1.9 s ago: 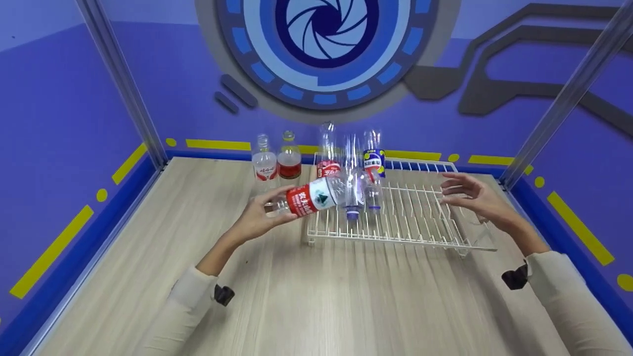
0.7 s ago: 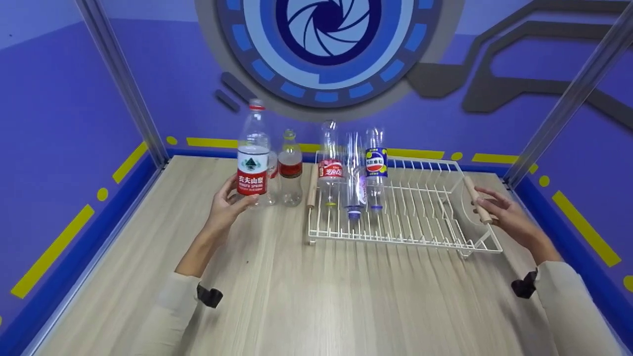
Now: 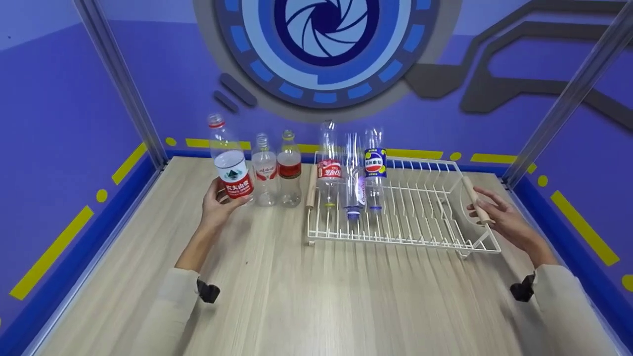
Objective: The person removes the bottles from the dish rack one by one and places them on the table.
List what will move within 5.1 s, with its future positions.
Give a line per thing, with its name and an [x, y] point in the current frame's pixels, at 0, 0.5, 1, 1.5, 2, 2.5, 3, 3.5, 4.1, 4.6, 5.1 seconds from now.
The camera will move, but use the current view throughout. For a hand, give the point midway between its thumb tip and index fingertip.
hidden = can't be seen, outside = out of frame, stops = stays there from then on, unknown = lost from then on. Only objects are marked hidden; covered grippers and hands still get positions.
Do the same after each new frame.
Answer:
clear water bottle with red and white mountain label: [229, 166] [235, 166] [236, 176] stops
left hand: [242, 188] [243, 190] [243, 199] [247, 199] [236, 202] [253, 215] [296, 214] [315, 208] stops
right hand: [478, 199] [479, 199] [478, 199] [478, 199] [478, 199] [479, 199] [478, 199] [479, 199] [477, 199] [473, 172] [417, 165]

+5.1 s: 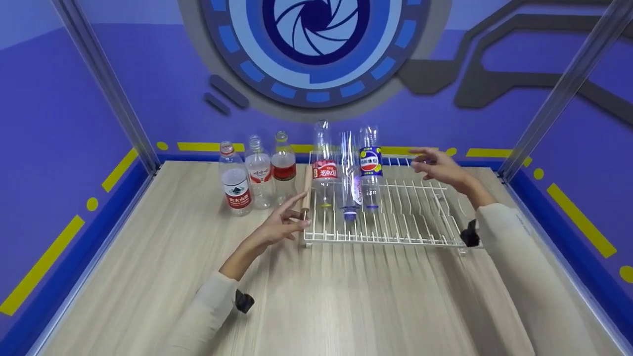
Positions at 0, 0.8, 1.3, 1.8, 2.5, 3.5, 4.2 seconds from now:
clear Pepsi bottle with blue and yellow label: [371, 165] [371, 165] [371, 164] [381, 166] [400, 165] [375, 196] [366, 206]
left hand: [310, 211] [311, 212] [310, 211] [310, 211] [309, 212] [310, 211] [318, 197]
right hand: [413, 162] [382, 183] [383, 182] [398, 180] [433, 175] [411, 196] [404, 204]

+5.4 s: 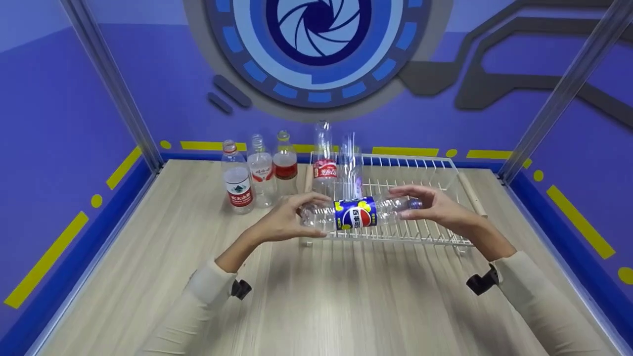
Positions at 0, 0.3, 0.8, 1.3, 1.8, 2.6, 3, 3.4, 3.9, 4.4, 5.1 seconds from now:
clear Pepsi bottle with blue and yellow label: [358, 213] [344, 207] [307, 205] [266, 171] [210, 155] [197, 172] [203, 181] [208, 183] stops
left hand: [332, 222] [319, 217] [284, 217] [252, 197] [222, 185] [210, 197] [215, 205] [218, 205] [215, 204] [213, 220] [259, 227]
right hand: [399, 208] [417, 199] [463, 183] [476, 190] [473, 197] stops

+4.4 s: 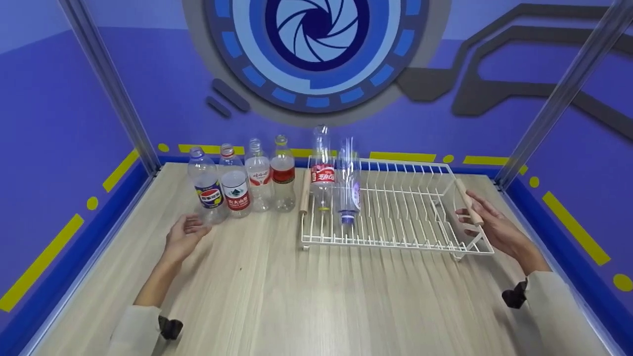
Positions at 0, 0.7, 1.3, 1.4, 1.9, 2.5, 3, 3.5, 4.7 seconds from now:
left hand: [210, 224] [256, 231] [292, 216] [297, 214] [307, 212] stops
right hand: [472, 203] [473, 202] [472, 202] [473, 202] [472, 202] [469, 202] [434, 180] [378, 195] [356, 200]

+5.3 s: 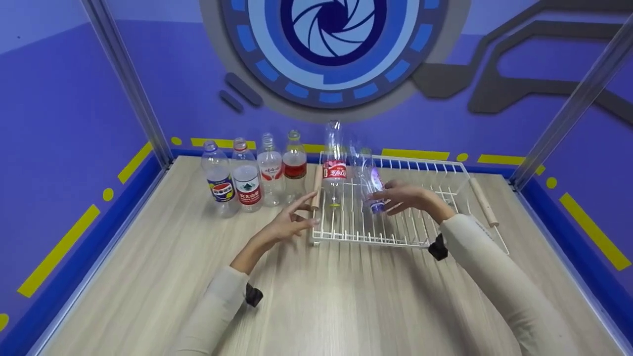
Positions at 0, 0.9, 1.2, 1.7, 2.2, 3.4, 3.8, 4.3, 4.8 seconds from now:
clear Ganten bottle with purple cap: [368, 176] [392, 172] [403, 160] [386, 172] [365, 195] [362, 203] [354, 195] [302, 153] [254, 144]
left hand: [320, 210] [320, 210] [320, 210] [320, 210] [318, 210] [324, 210] [318, 208] [282, 186] [258, 188]
right hand: [375, 204] [416, 185] [432, 176] [419, 182] [402, 199] [401, 204] [410, 193] [451, 186] [479, 192]

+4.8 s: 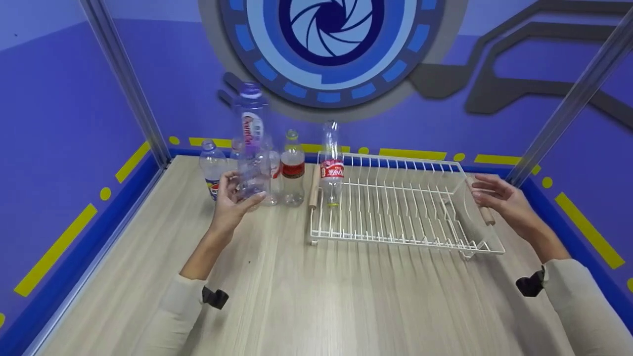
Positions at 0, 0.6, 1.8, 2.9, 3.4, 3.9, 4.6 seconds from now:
clear Ganten bottle with purple cap: [252, 143] [195, 157] [189, 172] [190, 183] stops
left hand: [256, 188] [222, 180] [201, 198] [204, 211] [193, 214] [228, 230] [291, 214]
right hand: [475, 191] [483, 202] stops

